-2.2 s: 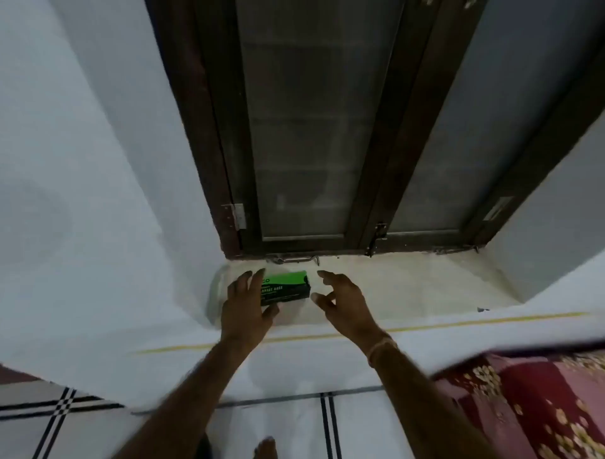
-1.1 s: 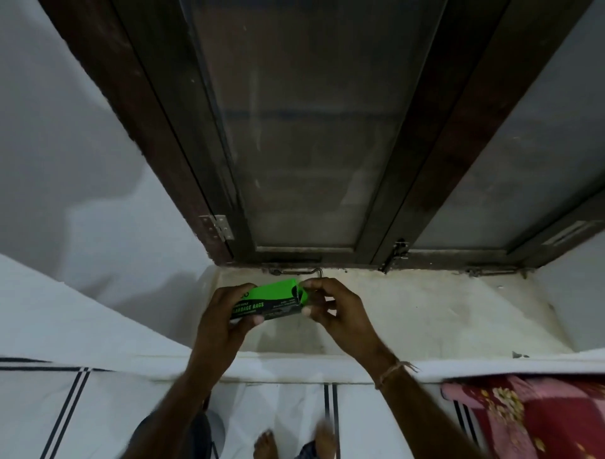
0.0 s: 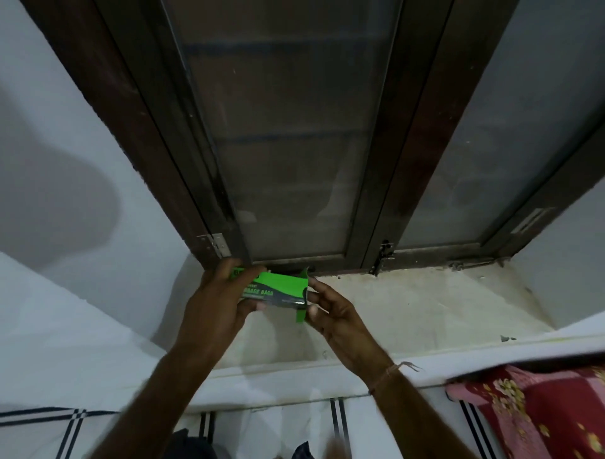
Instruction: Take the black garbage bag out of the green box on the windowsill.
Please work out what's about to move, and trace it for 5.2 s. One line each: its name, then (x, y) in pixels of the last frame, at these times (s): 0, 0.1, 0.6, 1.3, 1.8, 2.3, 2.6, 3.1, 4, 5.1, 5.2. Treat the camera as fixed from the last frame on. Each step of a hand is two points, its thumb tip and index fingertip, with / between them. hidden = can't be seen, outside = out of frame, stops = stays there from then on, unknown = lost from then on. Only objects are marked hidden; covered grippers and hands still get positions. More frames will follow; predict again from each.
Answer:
green garbage bag box: (272, 288) (271, 284) (263, 304) (257, 313) stops
roll of black garbage bags: hidden hidden (308, 308) (315, 320) (300, 345) (287, 336) (292, 341) stops
single black garbage bag: hidden hidden hidden hidden (330, 319) (320, 319) (322, 326) (321, 328) (324, 323) stops
left hand: (262, 303)/(260, 270) (261, 301)/(262, 266) (254, 322)/(255, 289) (299, 308)/(303, 295) (296, 316)/(311, 310) (290, 311)/(299, 305) (287, 311)/(297, 306) (286, 308)/(295, 307) (288, 309)/(300, 305) stops
right hand: (307, 307)/(306, 279) (307, 303)/(304, 278) (320, 310)/(323, 305) (318, 311)/(316, 306) (343, 295)/(327, 295) (330, 296)/(323, 302) (305, 299)/(317, 318) (306, 306)/(312, 317) (317, 287)/(301, 300) (316, 300)/(317, 311) (317, 301)/(313, 308)

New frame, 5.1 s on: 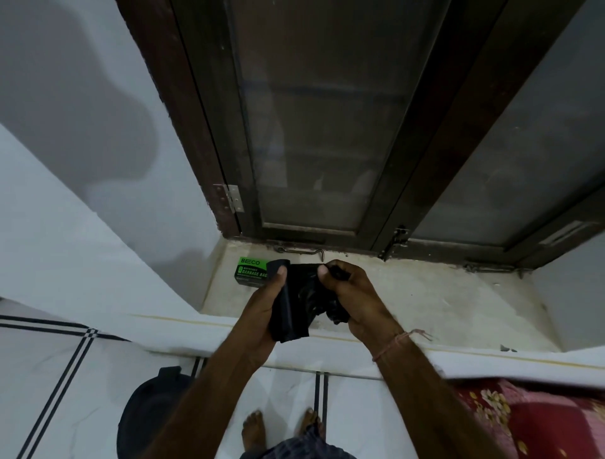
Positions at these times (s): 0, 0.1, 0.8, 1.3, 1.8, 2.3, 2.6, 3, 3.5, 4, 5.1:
green garbage bag box: (259, 272) (259, 272) (259, 272) (259, 272) (259, 272) (259, 272) (259, 272) (259, 272) (259, 272) (273, 275) (289, 275)
roll of black garbage bags: (282, 301) (285, 302) (292, 315) (300, 318) (285, 307) (283, 306) (274, 296) (266, 295) (275, 284) (317, 280) (335, 273)
single black garbage bag: (321, 294) (323, 295) (325, 303) (323, 304) (320, 306) (318, 303) (313, 302) (302, 313) (320, 342) (348, 330) (361, 313)
left hand: (284, 270)/(302, 272) (285, 269)/(304, 272) (287, 286)/(308, 284) (287, 285)/(309, 282) (284, 278)/(296, 275) (268, 270)/(290, 274) (262, 262)/(280, 271) (269, 260)/(280, 267) (268, 257)/(278, 260) (286, 269)/(279, 259) (288, 289)/(280, 259)
right hand: (319, 268)/(317, 280) (319, 270)/(313, 276) (309, 276)/(307, 276) (312, 277)/(308, 280) (302, 283)/(306, 293) (309, 271)/(301, 280) (312, 262)/(306, 276) (296, 270)/(292, 285) (283, 293)/(287, 278) (339, 283)/(330, 278) (340, 276)/(333, 259)

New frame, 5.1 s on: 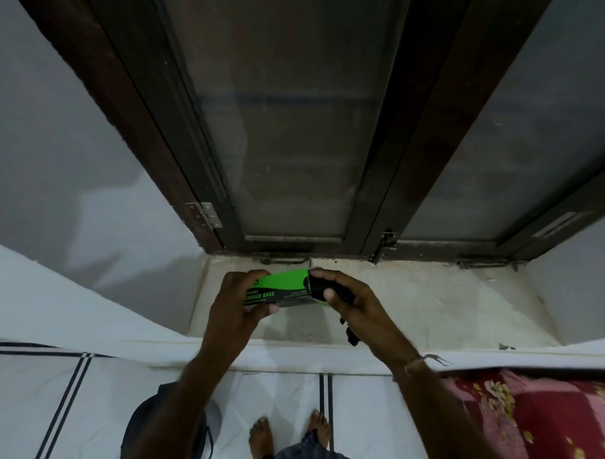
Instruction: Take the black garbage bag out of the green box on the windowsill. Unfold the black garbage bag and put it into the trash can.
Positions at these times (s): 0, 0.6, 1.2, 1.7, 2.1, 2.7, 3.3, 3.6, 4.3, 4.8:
green garbage bag box: (277, 289) (275, 303) (266, 311) (268, 310) (270, 313) (268, 310) (261, 298) stops
single black garbage bag: (351, 329) (343, 305) (335, 323) (352, 330) (339, 315) (323, 318) (315, 324) (260, 383) outside outside
left hand: (275, 307)/(265, 276) (273, 326)/(262, 292) (266, 334)/(252, 301) (261, 334)/(252, 300) (265, 337)/(257, 302) (262, 331)/(253, 297) (268, 318)/(248, 297) (255, 358)/(263, 358) outside outside
right hand: (327, 291)/(319, 273) (313, 306)/(318, 283) (312, 314)/(308, 300) (331, 303)/(328, 286) (316, 311)/(312, 299) (300, 311)/(301, 300) (298, 293)/(298, 301) (266, 328)/(233, 347) outside outside

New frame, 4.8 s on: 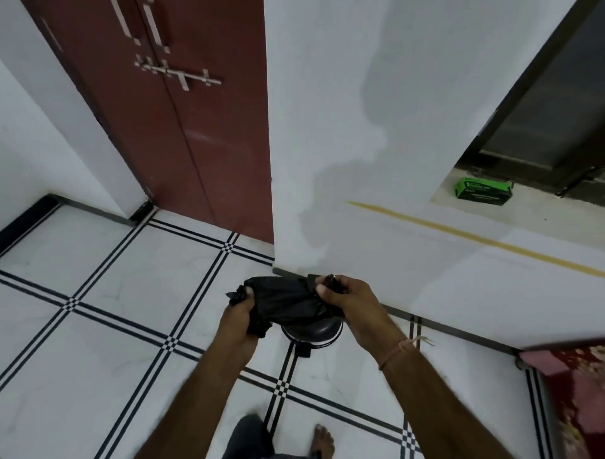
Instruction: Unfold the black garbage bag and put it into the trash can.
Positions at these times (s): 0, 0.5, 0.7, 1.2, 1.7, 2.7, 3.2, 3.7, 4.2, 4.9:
single black garbage bag: (285, 300) (234, 303) (234, 296) (238, 285) (253, 277) (277, 289) (285, 284) (289, 271) (284, 272) (284, 268)
left hand: (251, 285)/(265, 287) (230, 279)/(207, 254) (244, 271)/(252, 267) (227, 243)/(247, 252) (237, 235)/(261, 249) (275, 245)/(289, 249) (281, 244)/(293, 253) (291, 247)/(295, 249) (291, 246)/(298, 250) (248, 229)/(259, 239)
right hand: (318, 290)/(316, 285) (262, 263)/(255, 273) (250, 262)/(246, 268) (263, 267)/(257, 264) (273, 259)/(271, 273) (283, 252)/(282, 249) (289, 243)/(287, 250) (297, 241)/(290, 252) (295, 242)/(288, 249) (336, 224)/(320, 248)

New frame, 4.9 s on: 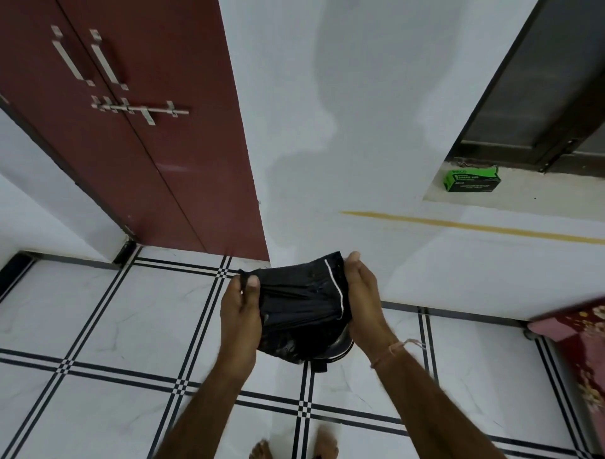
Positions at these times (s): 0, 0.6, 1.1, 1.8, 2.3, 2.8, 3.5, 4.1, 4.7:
single black garbage bag: (298, 308) (310, 324) (303, 339) (307, 317) (300, 312) (294, 317) (302, 305) (296, 207) (296, 327)
left hand: (253, 274)/(265, 280) (303, 293)/(313, 297) (322, 310)/(319, 296) (291, 291)/(301, 299) (277, 296)/(284, 304) (247, 299)/(270, 300) (246, 315)/(229, 316) (231, 198)/(237, 192) (242, 307)/(245, 302)
right hand: (344, 252)/(330, 276) (323, 248)/(315, 279) (304, 288)/(306, 308) (328, 275)/(316, 294) (323, 280)/(313, 297) (336, 290)/(326, 297) (374, 269)/(360, 279) (355, 181)/(354, 162) (324, 321)/(329, 298)

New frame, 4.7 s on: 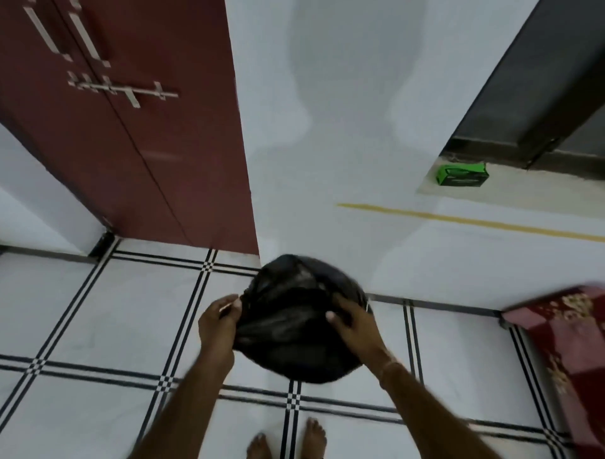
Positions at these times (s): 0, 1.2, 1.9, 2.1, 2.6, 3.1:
single black garbage bag: (298, 319) (319, 317) (318, 315) (313, 319) stops
left hand: (241, 300)/(244, 294) (286, 310)/(291, 311) (292, 308)/(295, 305) (284, 309)/(287, 309) (273, 306)/(283, 307) (296, 308)/(301, 306)
right hand: (326, 312)/(330, 289) (347, 290)/(342, 283) (351, 302)/(337, 302) (355, 302)/(343, 305) (347, 316)/(345, 318) (324, 306)/(326, 299)

